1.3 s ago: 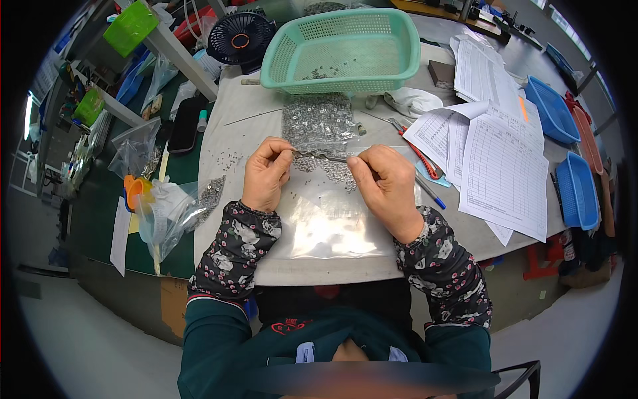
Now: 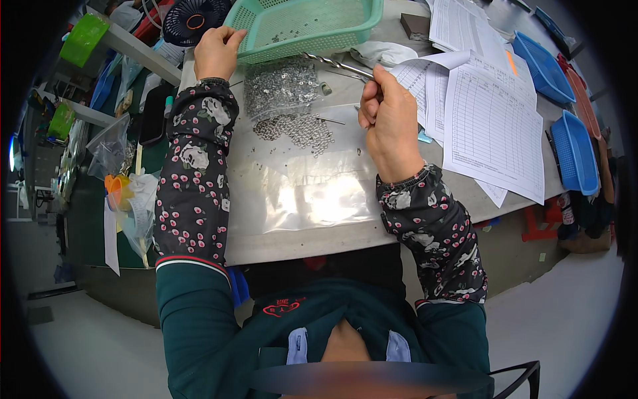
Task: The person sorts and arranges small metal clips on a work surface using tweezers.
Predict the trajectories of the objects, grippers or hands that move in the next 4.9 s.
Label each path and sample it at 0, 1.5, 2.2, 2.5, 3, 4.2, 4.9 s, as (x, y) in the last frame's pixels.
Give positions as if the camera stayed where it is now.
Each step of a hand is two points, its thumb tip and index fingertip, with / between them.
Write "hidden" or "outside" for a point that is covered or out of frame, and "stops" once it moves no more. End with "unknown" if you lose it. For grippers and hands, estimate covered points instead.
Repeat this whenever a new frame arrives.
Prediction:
metal twist drill bit: (349, 69) (244, 98) (242, 104) (245, 106) (247, 106) (262, 101) (279, 80)
left hand: (242, 34)/(234, 35) (210, 108)/(217, 112) (214, 112)/(223, 112) (216, 111)/(223, 110) (219, 112)/(223, 113) (224, 111)/(227, 113) (218, 101)/(222, 102)
right hand: (380, 65)/(368, 92) (266, 101)/(270, 94) (262, 109)/(268, 103) (263, 110)/(270, 107) (267, 112)/(276, 108) (285, 87)/(297, 125) (318, 62)/(327, 101)

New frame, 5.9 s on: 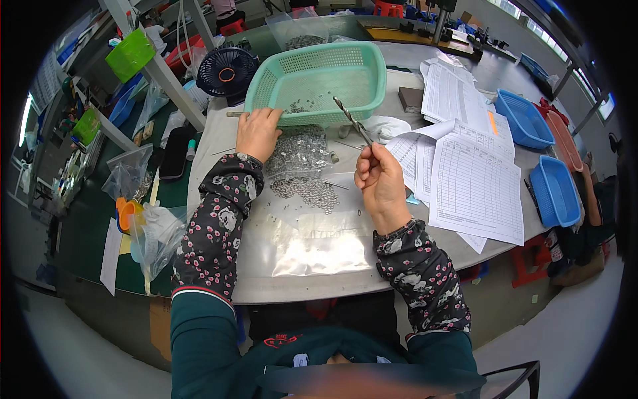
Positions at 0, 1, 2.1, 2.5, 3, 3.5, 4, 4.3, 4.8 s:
metal twist drill bit: (357, 126) (369, 114) (360, 237) (328, 197) (307, 207) (304, 203) (306, 204) (311, 203) (329, 193)
green plastic basket: (315, 84) (317, 102) stops
left hand: (277, 125)/(280, 111) (281, 146)/(284, 143) (300, 226)/(300, 222) (309, 225)/(307, 221) (285, 210)/(288, 207) (283, 210)/(286, 204) (279, 203)/(285, 201) (282, 201)/(287, 202) (303, 214)/(301, 207)
right hand: (378, 141)/(366, 153) (386, 136)/(374, 143) (371, 221)/(369, 221) (345, 182)/(342, 181) (317, 202)/(318, 198) (314, 201)/(316, 195) (319, 204)/(317, 198) (323, 202)/(322, 196) (343, 191)/(343, 186)

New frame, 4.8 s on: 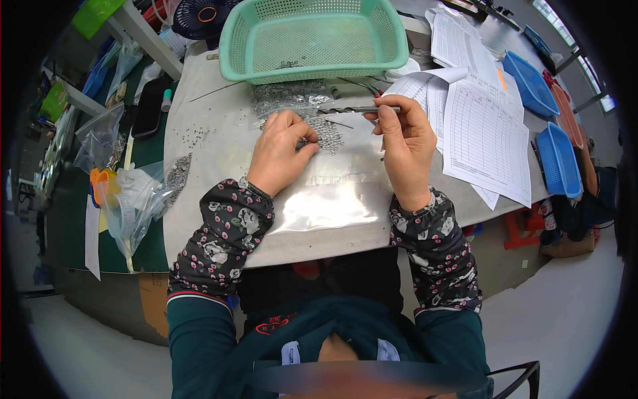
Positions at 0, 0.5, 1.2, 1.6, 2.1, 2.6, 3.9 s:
metal twist drill bit: (359, 110) (363, 111) (354, 120) (347, 123) (342, 124) (350, 127) (348, 124)
left hand: (311, 147)/(309, 138) (306, 134)/(305, 131) (295, 125)/(299, 121) (294, 128)/(298, 125) (290, 124)/(295, 126) (294, 120)/(296, 125) (288, 120)/(290, 126)
right hand: (381, 107)/(379, 101) (383, 108)/(381, 101) (374, 118)/(373, 110) (366, 123)/(366, 114) (360, 131)/(365, 119) (364, 133)/(374, 126) (364, 129)/(374, 123)

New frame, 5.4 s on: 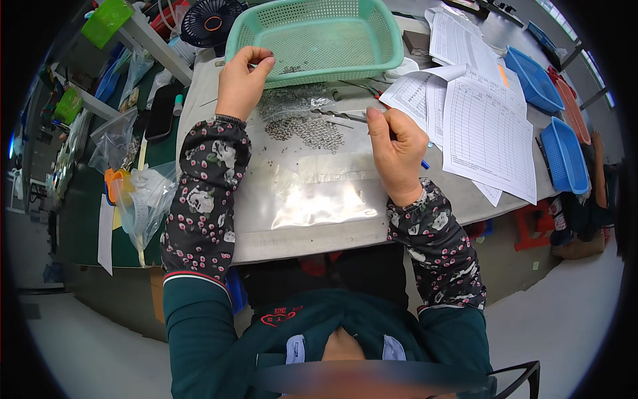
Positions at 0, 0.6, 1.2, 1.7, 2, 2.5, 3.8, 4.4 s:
metal twist drill bit: (352, 117) (361, 120) (331, 117) (326, 120) (327, 122) (329, 123) (401, 116) (386, 117)
small metal clip: hidden hidden (289, 118) (289, 121) (290, 123) (292, 123) (344, 102) hidden
left hand: (273, 62)/(271, 61) (318, 147)/(315, 144) (286, 123)/(289, 124) (283, 124)/(287, 122) (284, 124)/(289, 122) (288, 123)/(289, 121) (340, 108)/(335, 104) (351, 153)/(349, 147)
right hand: (369, 112)/(383, 134) (376, 115)/(391, 138) (354, 118)/(364, 121) (342, 123)/(350, 120) (341, 126)/(352, 122) (342, 127)/(354, 125) (417, 116)/(421, 131) (406, 114)/(409, 127)

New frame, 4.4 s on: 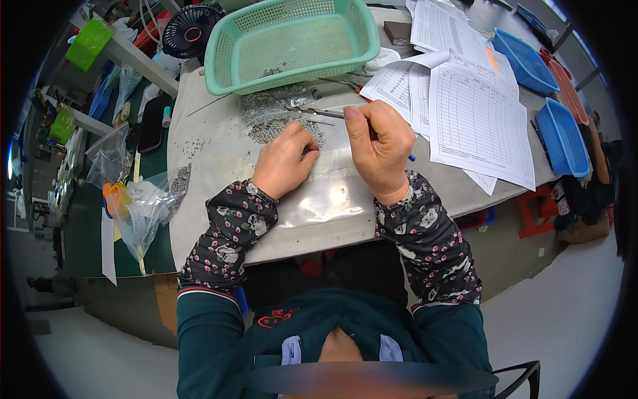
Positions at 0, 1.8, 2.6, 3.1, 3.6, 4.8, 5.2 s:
metal twist drill bit: (328, 114) (274, 119) (281, 119) (287, 121) (316, 107) (302, 109) (250, 125)
small metal clip: hidden (252, 123) (253, 122) (257, 122) (253, 102) hidden hidden
left hand: (313, 153)/(310, 148) (245, 124)/(255, 124) (248, 122)/(253, 122) (253, 122)/(257, 122) (248, 102)/(253, 104) (299, 146)/(293, 142) (227, 129)/(233, 123)
right hand: (349, 107)/(356, 120) (290, 123)/(296, 116) (298, 122)/(307, 121) (302, 118)/(322, 129) (334, 102)/(351, 125) (326, 105)/(338, 124) (271, 120)/(279, 124)

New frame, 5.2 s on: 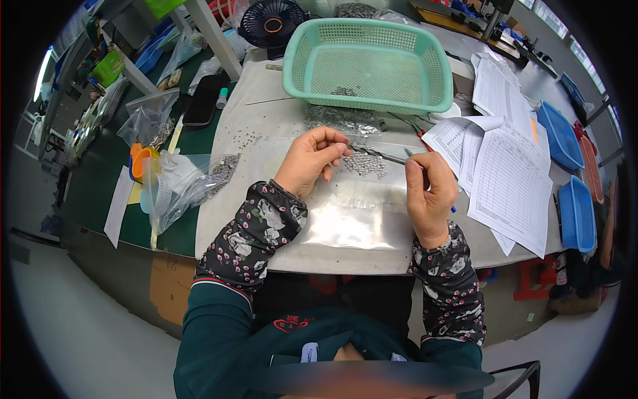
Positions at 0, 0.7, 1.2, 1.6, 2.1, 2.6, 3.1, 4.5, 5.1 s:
metal twist drill bit: (385, 157) (397, 157) (400, 157) (402, 156) (404, 157) (403, 156) (406, 160) (415, 157) (432, 159)
small metal clip: (348, 146) (357, 149) (357, 144) (357, 142) (361, 143) (359, 142) (363, 143) (368, 141) (374, 147)
left hand: (342, 146)/(347, 142) (355, 149)/(358, 143) (352, 143)/(357, 141) (351, 139)/(359, 138) (353, 141)/(361, 143) (354, 139)/(361, 143) (358, 140)/(360, 141) (361, 138)/(366, 139) (369, 145)/(373, 147)
right hand: (408, 161)/(412, 167) (416, 162)/(420, 165) (418, 164)/(423, 166) (420, 164)/(425, 167) (421, 165)/(426, 166) (418, 166)/(424, 164) (421, 169)/(428, 169) (427, 167)/(435, 165) (450, 160)/(447, 185)

